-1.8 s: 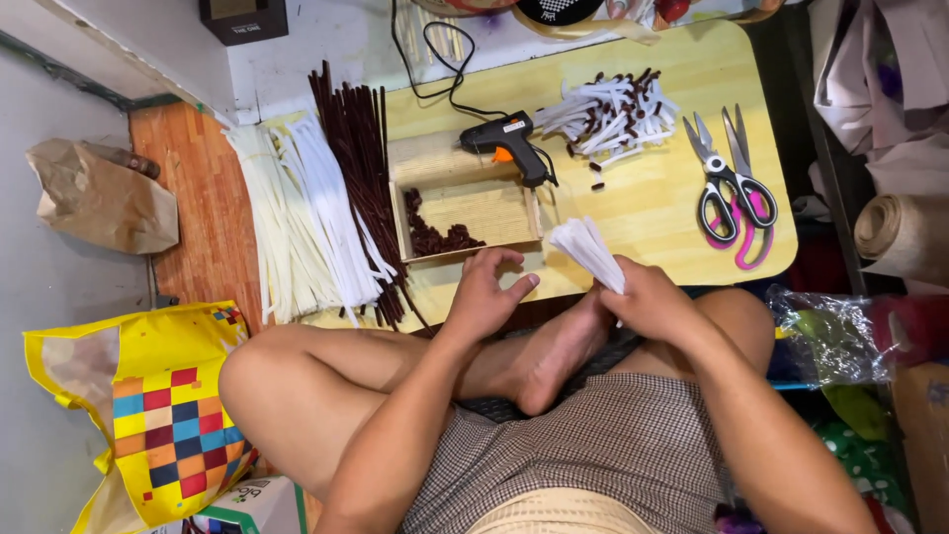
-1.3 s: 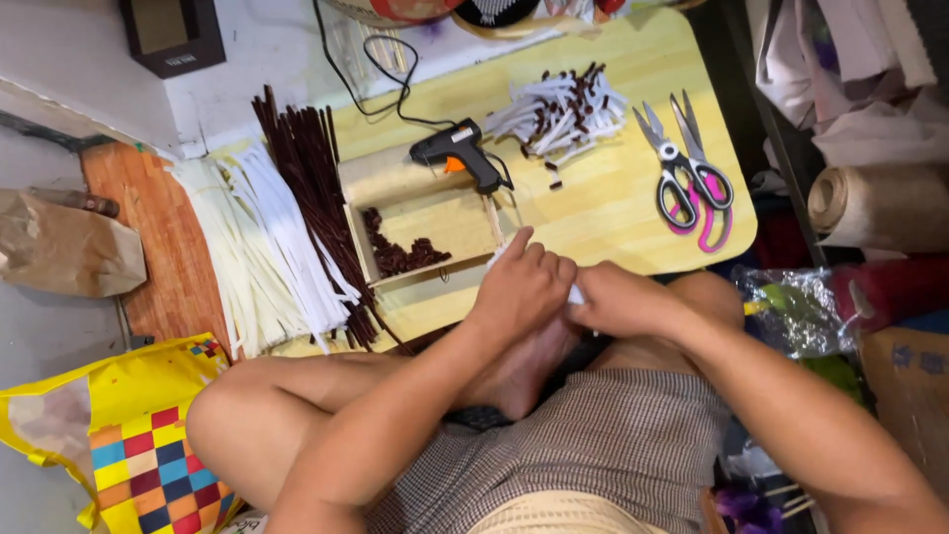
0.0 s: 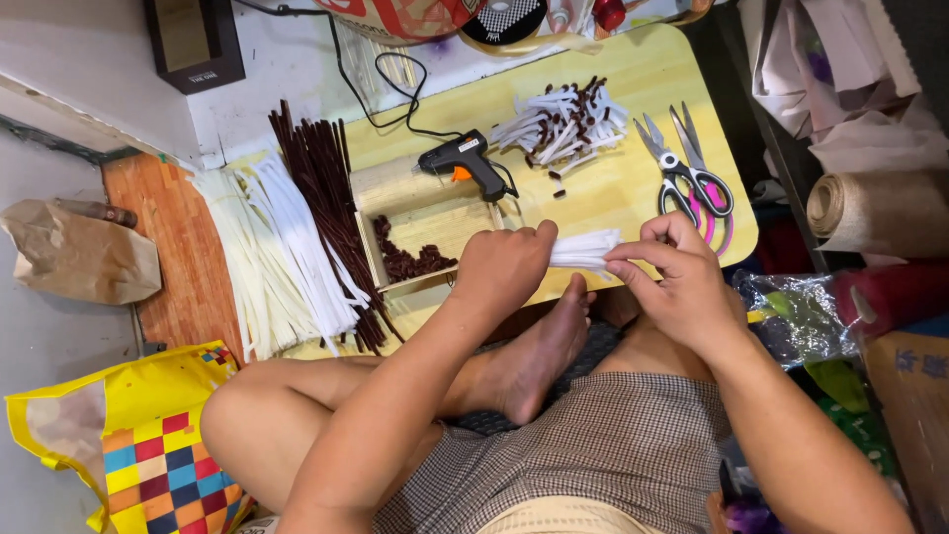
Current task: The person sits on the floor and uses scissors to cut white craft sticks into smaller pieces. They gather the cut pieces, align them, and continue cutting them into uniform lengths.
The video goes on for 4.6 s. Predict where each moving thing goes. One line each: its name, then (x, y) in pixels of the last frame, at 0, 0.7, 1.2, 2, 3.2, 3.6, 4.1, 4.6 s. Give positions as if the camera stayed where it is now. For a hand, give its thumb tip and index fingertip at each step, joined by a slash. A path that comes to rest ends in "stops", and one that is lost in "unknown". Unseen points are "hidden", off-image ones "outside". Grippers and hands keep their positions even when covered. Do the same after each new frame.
bundle of white pipe cleaners: (571, 251) (577, 266) (568, 267) (587, 273) (557, 202) (558, 203) (566, 214) (583, 231)
black-and-white handled scissors: (673, 169) (673, 169) (673, 169) (673, 169) (603, 311) (600, 307) (599, 302) (597, 289)
left hand: (530, 251)/(535, 249) (554, 257)/(558, 257) (530, 281)/(526, 267) (563, 264)/(560, 265) (556, 245)/(532, 247) (554, 249)/(531, 249) (563, 261)/(542, 256) (576, 276)/(557, 268)
right hand: (613, 261)/(611, 256) (573, 298)/(578, 223) (613, 284)/(621, 276) (580, 310)/(595, 284) (589, 343)/(580, 313) (598, 339)/(581, 322) (597, 338)/(580, 312) (581, 325)/(579, 295)

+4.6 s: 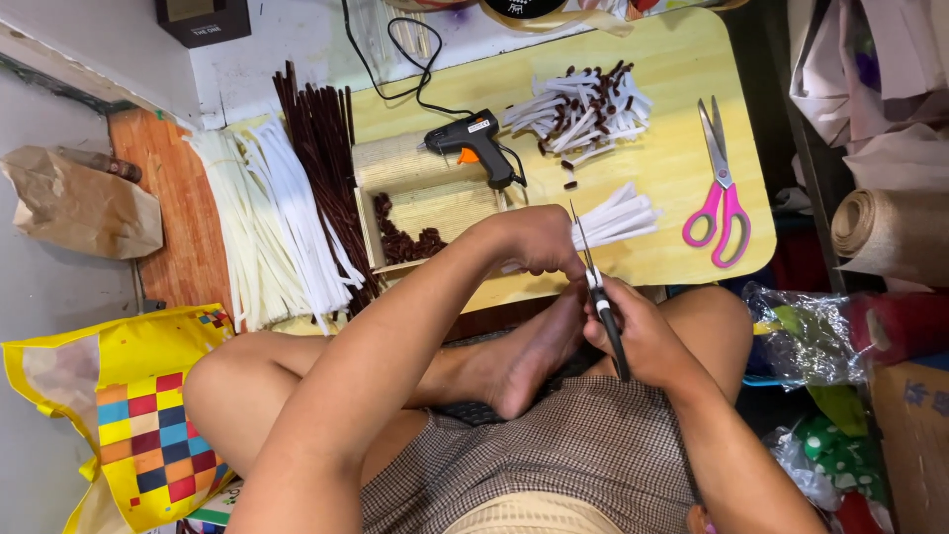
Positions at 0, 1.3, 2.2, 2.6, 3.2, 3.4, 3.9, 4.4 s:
black-and-white handled scissors: (599, 292) (602, 280) stops
left hand: (578, 277)/(559, 267) (583, 283)/(571, 278) (585, 275)/(577, 270) stops
right hand: (579, 328)/(580, 295) (578, 309)/(584, 298) (572, 305)/(585, 309) (579, 298)/(592, 309) (584, 289)/(599, 319) (586, 288)/(605, 321) (582, 285)/(599, 322) (585, 292)/(590, 319)

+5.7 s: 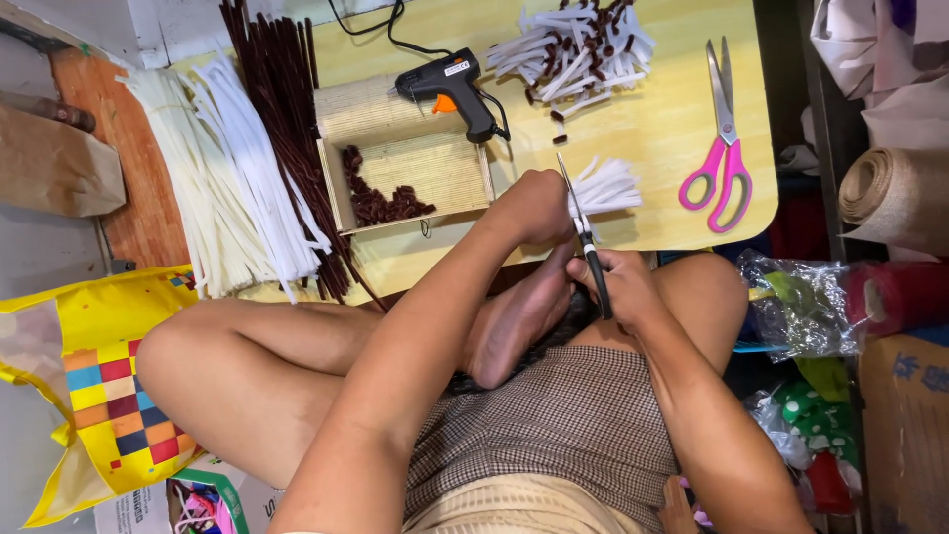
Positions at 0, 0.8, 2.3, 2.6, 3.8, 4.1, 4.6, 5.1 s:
bundle of white pipe cleaners: (587, 193) (595, 200) (591, 187) (592, 188) (590, 178) (581, 178) (574, 160) (571, 162)
black-and-white handled scissors: (587, 239) (593, 246) (589, 235) (592, 234) (589, 233) (607, 232) stops
left hand: (563, 228)/(555, 224) (571, 237)/(563, 229) (568, 236)/(558, 225) (570, 234)/(557, 223) (565, 226)/(553, 213) (562, 221)/(552, 210) (533, 182)/(537, 187) (524, 182)/(531, 187)
right hand: (562, 257)/(584, 285) (569, 272)/(573, 267) (570, 261)/(583, 279) (571, 264)/(587, 283) (565, 258)/(581, 277) (591, 247)/(584, 269) (604, 233)/(587, 267) (597, 231)/(583, 271)

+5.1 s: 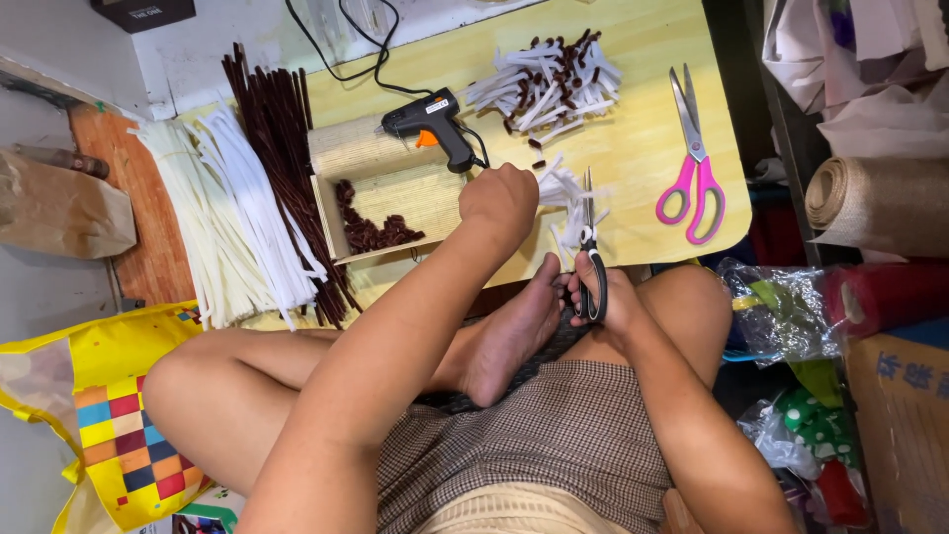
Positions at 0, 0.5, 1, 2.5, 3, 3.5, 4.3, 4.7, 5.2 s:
bundle of white pipe cleaners: (550, 185) (545, 154) (550, 177) (573, 202) (577, 206) stops
black-and-white handled scissors: (589, 246) (603, 245) (565, 278) (574, 265) (579, 261) (584, 258) (580, 267) (577, 262) (580, 259)
left hand: (508, 207)/(514, 210) (502, 188)/(513, 190) (536, 234)/(514, 226) (555, 259)/(538, 245) (558, 258)/(545, 246) (564, 260)/(550, 249) (559, 271)/(541, 258) stops
right hand: (579, 249)/(569, 288) (588, 252)/(579, 287) (551, 290)/(551, 311) (550, 293)/(565, 301) (553, 279)/(571, 297) (554, 280)/(575, 291) (550, 299)/(588, 287) (548, 295)/(586, 283) (552, 290)/(587, 278)

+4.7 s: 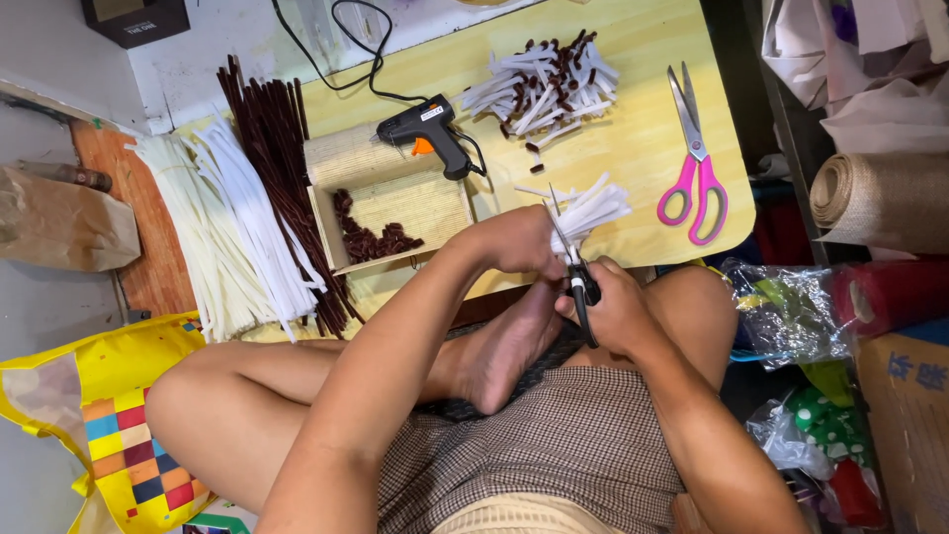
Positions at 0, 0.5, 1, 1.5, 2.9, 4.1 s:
bundle of white pipe cleaners: (578, 217) (580, 214) (581, 216) (575, 211) (571, 207) (557, 163)
black-and-white handled scissors: (575, 267) (579, 264) (581, 274) (582, 275) (580, 263) (570, 223)
left hand: (556, 278)/(537, 267) (559, 277)/(543, 266) (561, 273)/(553, 262) (557, 272)/(545, 264) (560, 261)/(548, 255) (558, 221)/(533, 224)
right hand: (547, 302)/(585, 288) (551, 296)/(586, 283) (551, 297)/(565, 290) (552, 308)/(586, 306) (551, 282)/(578, 292) (549, 239)/(571, 258)

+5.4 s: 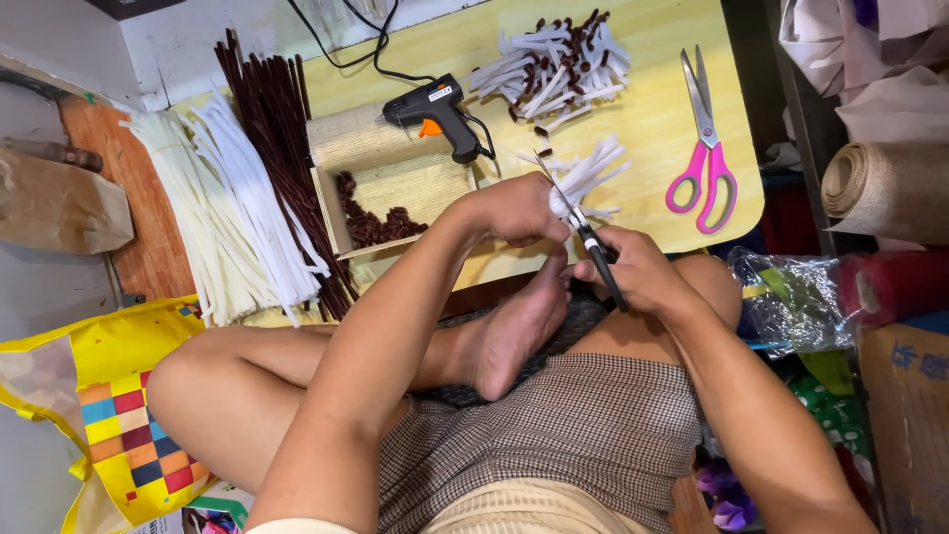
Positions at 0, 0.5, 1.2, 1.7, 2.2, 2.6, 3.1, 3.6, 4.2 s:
bundle of white pipe cleaners: (575, 182) (572, 188) (576, 188) (572, 185) (573, 190) (570, 193) (546, 160) (550, 180) (557, 235)
black-and-white handled scissors: (586, 233) (587, 247) (588, 251) (586, 246) (585, 250) (583, 247) (625, 278) (666, 147) (651, 145)
left hand: (566, 240)/(549, 232) (559, 242)/(558, 230) (561, 241)/(564, 233) (561, 240)/(560, 237) (559, 241)/(558, 240) (551, 241)/(552, 238) (546, 218)/(568, 196) (554, 237)/(533, 231) (545, 262)/(532, 234)
right hand: (560, 265)/(591, 262) (561, 279)/(589, 249) (566, 290)/(598, 267) (566, 284)/(592, 269) (559, 284)/(592, 274) (554, 287)/(592, 270) (598, 335)/(615, 289) (644, 192)/(699, 185) (559, 255)/(545, 192)

